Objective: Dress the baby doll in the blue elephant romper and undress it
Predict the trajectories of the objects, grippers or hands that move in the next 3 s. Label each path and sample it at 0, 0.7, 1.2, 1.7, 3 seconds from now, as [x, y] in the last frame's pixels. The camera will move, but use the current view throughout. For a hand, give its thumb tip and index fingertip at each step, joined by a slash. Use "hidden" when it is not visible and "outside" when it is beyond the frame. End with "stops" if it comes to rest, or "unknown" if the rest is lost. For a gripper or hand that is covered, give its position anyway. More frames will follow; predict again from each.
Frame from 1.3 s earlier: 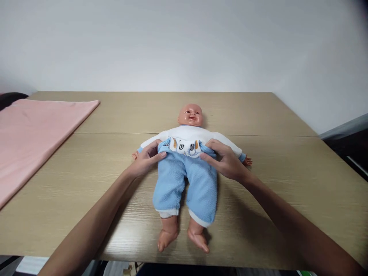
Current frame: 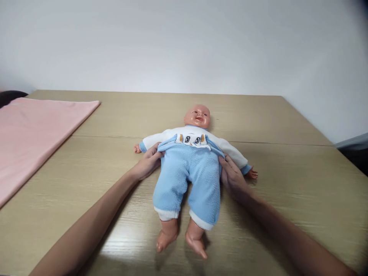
baby doll in a white top: [191, 156] [195, 160] [193, 160] [189, 160] [181, 164]
blue elephant romper: [190, 170] [194, 175] [193, 174] [188, 175] [177, 177]
left hand: [168, 151]/[166, 151] [166, 155]/[175, 152] [160, 141]/[160, 147] [160, 144]/[158, 145] [159, 133]/[157, 136]
right hand: [219, 156]/[215, 155] [226, 155]/[227, 156] [223, 152]/[228, 144] [157, 139]/[152, 140] [164, 137]/[164, 141]

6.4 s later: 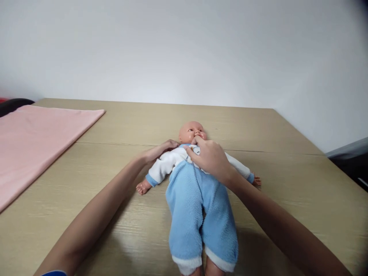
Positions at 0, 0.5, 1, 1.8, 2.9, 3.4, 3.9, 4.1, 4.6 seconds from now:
blue elephant romper: [199, 196] [199, 192] [198, 191] [198, 192] [195, 191] [194, 192] [192, 190] stops
left hand: [177, 139]/[177, 138] [169, 164]/[169, 151] [179, 156]/[181, 147] [233, 167]/[231, 165] [214, 148]/[213, 149] [208, 144]/[208, 145] [200, 144]/[199, 143] [194, 143]/[196, 141] [207, 146]/[201, 141]
right hand: [185, 147]/[191, 146] [197, 147]/[203, 150] [231, 171]/[230, 162] [232, 163]/[243, 149] [216, 149]/[214, 151] unknown

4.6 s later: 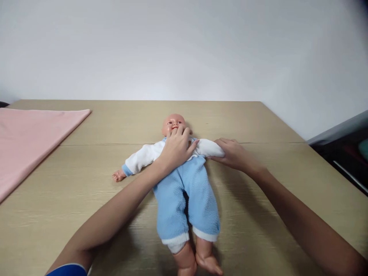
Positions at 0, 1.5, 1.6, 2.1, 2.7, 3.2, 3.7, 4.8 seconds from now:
left hand: [197, 140]/[191, 136] [160, 170]/[156, 171] [161, 169]/[158, 168] [165, 167]/[160, 162] [179, 273]/[179, 236] [173, 275]/[174, 244] [169, 272]/[170, 239] [214, 163]/[211, 146]
right hand: [208, 156]/[213, 148] [197, 186]/[195, 183] [187, 229]/[184, 222] [188, 242]/[184, 245] [193, 245]/[189, 250] [218, 268]/[214, 231] [228, 257]/[218, 237] [222, 165]/[227, 157]

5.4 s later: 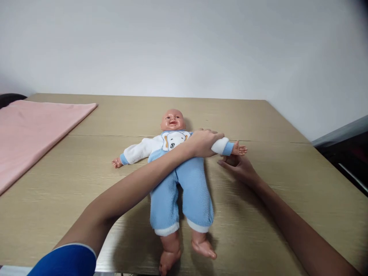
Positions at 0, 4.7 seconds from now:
baby doll in a white top: [178, 160] [163, 153]
blue elephant romper: [179, 176] [162, 174]
left hand: [218, 150]/[219, 144] [151, 129]/[156, 128]
right hand: [218, 161]/[224, 159] [184, 137]/[180, 131]

